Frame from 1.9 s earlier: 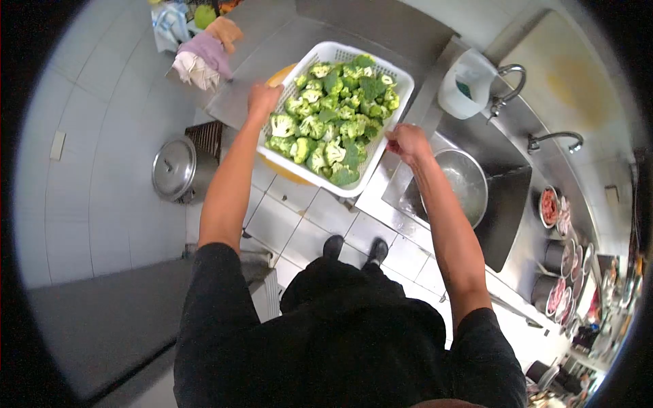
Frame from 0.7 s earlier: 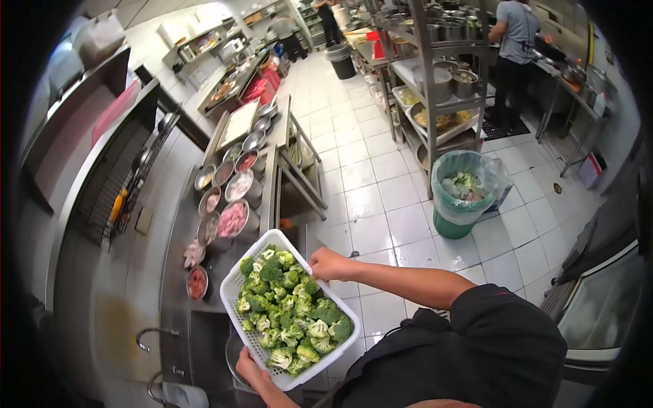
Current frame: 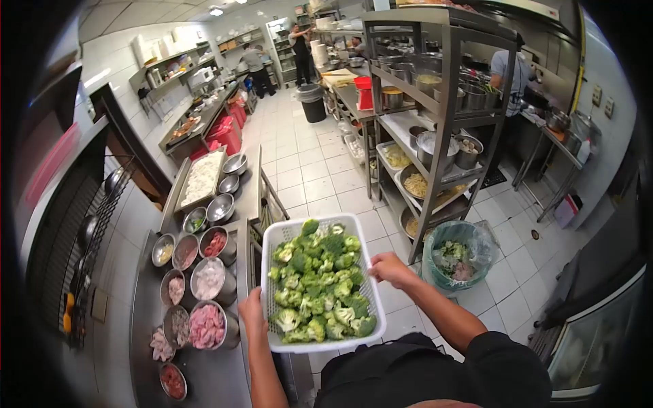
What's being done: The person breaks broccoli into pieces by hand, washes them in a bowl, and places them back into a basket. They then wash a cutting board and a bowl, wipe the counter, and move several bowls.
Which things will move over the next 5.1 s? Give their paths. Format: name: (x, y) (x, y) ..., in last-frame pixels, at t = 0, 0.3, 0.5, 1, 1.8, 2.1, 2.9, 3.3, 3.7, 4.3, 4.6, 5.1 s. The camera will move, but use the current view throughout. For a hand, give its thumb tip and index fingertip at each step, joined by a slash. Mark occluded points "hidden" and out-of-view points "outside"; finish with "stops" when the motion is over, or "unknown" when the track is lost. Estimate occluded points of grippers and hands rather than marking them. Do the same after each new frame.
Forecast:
white plastic basket of broccoli: (321, 283) (331, 273) (339, 260) (358, 242) (399, 245) (391, 240) (399, 244) (399, 234) (399, 234) hidden hidden hidden
left hand: (258, 290)/(262, 299) (263, 284)/(267, 290) (275, 273)/(279, 277) (286, 254)/(290, 262) (327, 229)/(329, 228) (347, 226)/(350, 218) (296, 274)/(298, 274) (297, 334)/(301, 332) (339, 359)/(337, 356) (359, 404)/(361, 399) outside outside
right hand: (368, 269)/(370, 269) (363, 286)/(364, 287) (362, 274)/(363, 277) (361, 271)/(363, 271) (388, 314)/(392, 308) (373, 318)/(381, 314) (315, 341)/(318, 340) (298, 390)/(300, 390) outside outside outside outside

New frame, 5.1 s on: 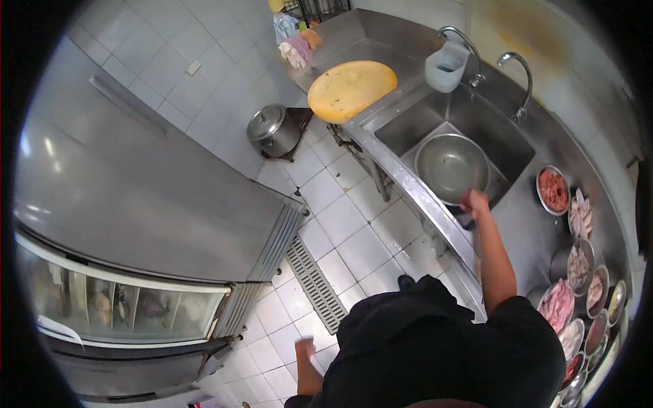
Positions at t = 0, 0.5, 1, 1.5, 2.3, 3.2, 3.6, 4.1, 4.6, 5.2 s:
large stainless steel bowl: (452, 168) (456, 172) (451, 164) (459, 154) (444, 132) (480, 142) (467, 132) (438, 106) (360, 120) (251, 335)
tall chrome gooseneck faucet: (522, 65) (522, 65) (522, 65) (522, 65) (525, 80) (507, 61) (507, 61) (522, 66) stops
left hand: (312, 340)/(311, 338) (287, 299)/(288, 300) (291, 181)/(291, 180) (319, 169)/(320, 169) (450, 109)/(452, 107) (492, 115)/(496, 108) (461, 105)/(461, 102) (415, 94)/(416, 87) (315, 143)/(312, 141) (269, 360)/(271, 360)
right hand: (466, 193)/(465, 190) (463, 199)/(463, 204) (477, 191)/(480, 197) (480, 157)/(485, 155) (512, 103)/(524, 107) (488, 96)/(487, 96) (514, 115)/(520, 108) (519, 111)/(523, 119) (432, 188)/(441, 181) (409, 196)/(421, 191)

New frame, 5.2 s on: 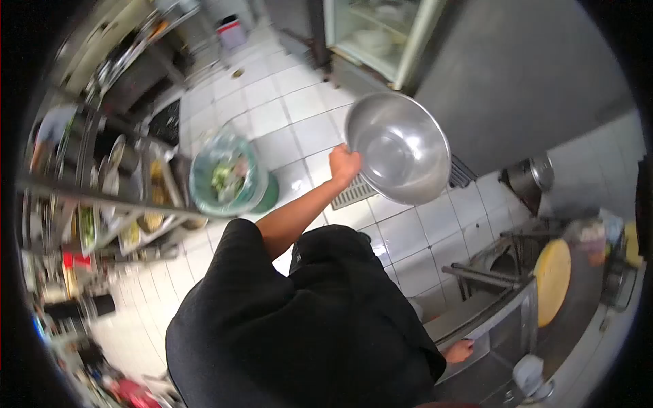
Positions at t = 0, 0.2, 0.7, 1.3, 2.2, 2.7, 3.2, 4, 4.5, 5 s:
large stainless steel bowl: (398, 148) (307, 164) (198, 242) (297, 220) (530, 214) (583, 206) (589, 174) (589, 196) (580, 223) (593, 221)
left hand: (354, 157)/(352, 156) (281, 188)/(280, 185) (211, 255)/(214, 254) (272, 233)/(275, 229) (469, 193)/(469, 188) (557, 184)/(556, 181) (574, 169)/(573, 166) (578, 192)/(577, 193) (570, 221)/(568, 222) (563, 207)/(558, 211)
right hand: (474, 340)/(470, 345) (476, 338)/(472, 345) (471, 334)/(473, 344) (352, 258)/(353, 257) (538, 273)/(528, 270) (528, 339)/(525, 338) (593, 290)/(591, 292) (619, 217)/(620, 219) (616, 238)/(616, 240) (577, 302)/(572, 306)

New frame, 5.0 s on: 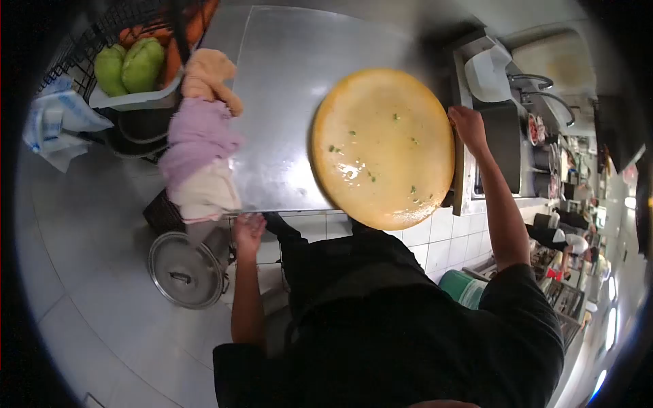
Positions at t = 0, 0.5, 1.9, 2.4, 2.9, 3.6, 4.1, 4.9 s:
round yellow cutting board: (383, 148) (371, 147) (352, 188) (351, 190) (345, 190) (344, 194) (382, 204) (476, 156)
left hand: (236, 214)/(247, 210) (375, 223)/(377, 208) (358, 278)/(351, 258) (362, 275)/(354, 258) (360, 277)/(353, 260) (365, 277)/(353, 261) (438, 290)/(415, 272) (527, 171)/(517, 168)
right hand: (450, 109)/(449, 109) (428, 75)/(420, 84) (424, 125)/(414, 132) (411, 122)/(406, 118) (390, 113)/(383, 119) (394, 118)/(387, 124) (464, 127)/(450, 133) (503, 146)/(498, 150)

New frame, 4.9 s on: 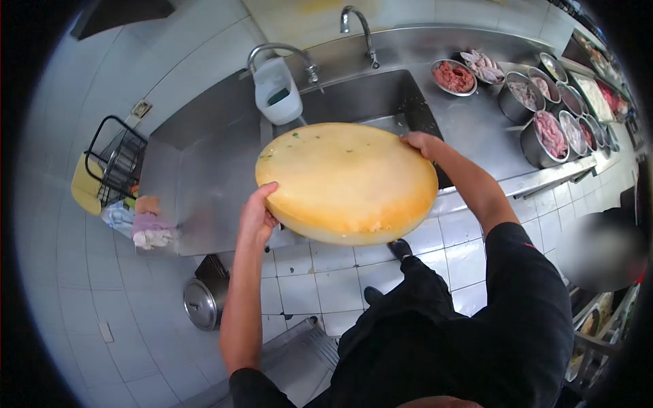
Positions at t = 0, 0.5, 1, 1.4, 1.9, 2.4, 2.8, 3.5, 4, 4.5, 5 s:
round yellow cutting board: (347, 182) (366, 149) (370, 123) (373, 131) (371, 126) (369, 118) (362, 122) (356, 138) (367, 114) (373, 129) (359, 136)
left hand: (274, 184)/(279, 186) (337, 134)/(331, 142) (363, 110)/(343, 111) (364, 110)/(347, 104) (361, 108)/(353, 93) (342, 102)/(337, 86) (325, 119)/(319, 104) (339, 127)/(334, 112) (357, 97)/(361, 89) (370, 107)/(374, 99) (375, 138)/(362, 142)
right hand: (397, 138)/(393, 148) (384, 72)/(392, 69) (361, 66)/(360, 63) (342, 83)/(341, 85) (348, 77)/(350, 81) (336, 96)/(342, 80) (352, 97)/(364, 84) (369, 118)/(370, 127) (376, 82)/(374, 77) (345, 91)/(350, 84) (340, 103)/(341, 100)

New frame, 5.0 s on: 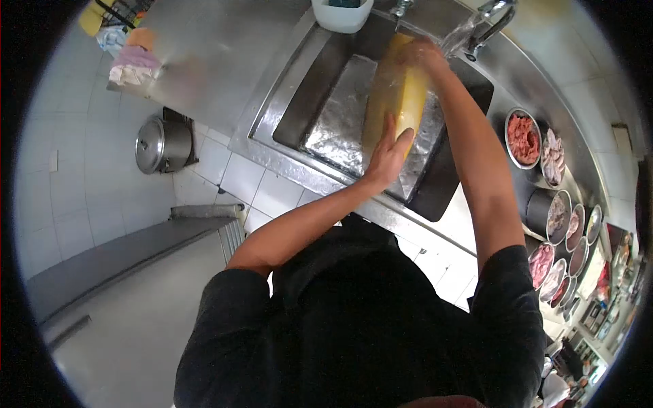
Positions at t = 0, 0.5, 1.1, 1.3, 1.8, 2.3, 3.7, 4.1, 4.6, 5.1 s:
round yellow cutting board: (396, 107) (379, 115) (319, 185) (272, 174) (81, 271) (43, 227) (123, 116) (135, 100) (151, 89) (139, 92)
left hand: (408, 132)/(393, 117) (370, 141)/(363, 132) (283, 134)/(266, 61) (171, 174)/(156, 104) (81, 278)/(55, 261) (105, 226)/(96, 220) (173, 115)/(171, 111) (182, 96)/(183, 89) (194, 106)/(195, 100) (185, 161)/(187, 162)
right hand: (406, 58)/(409, 55) (401, 80)/(402, 72) (371, 160)/(338, 113) (234, 240)/(180, 117) (64, 289)/(54, 260) (103, 185)/(99, 197) (154, 112)/(152, 95) (152, 113)/(150, 96) stops

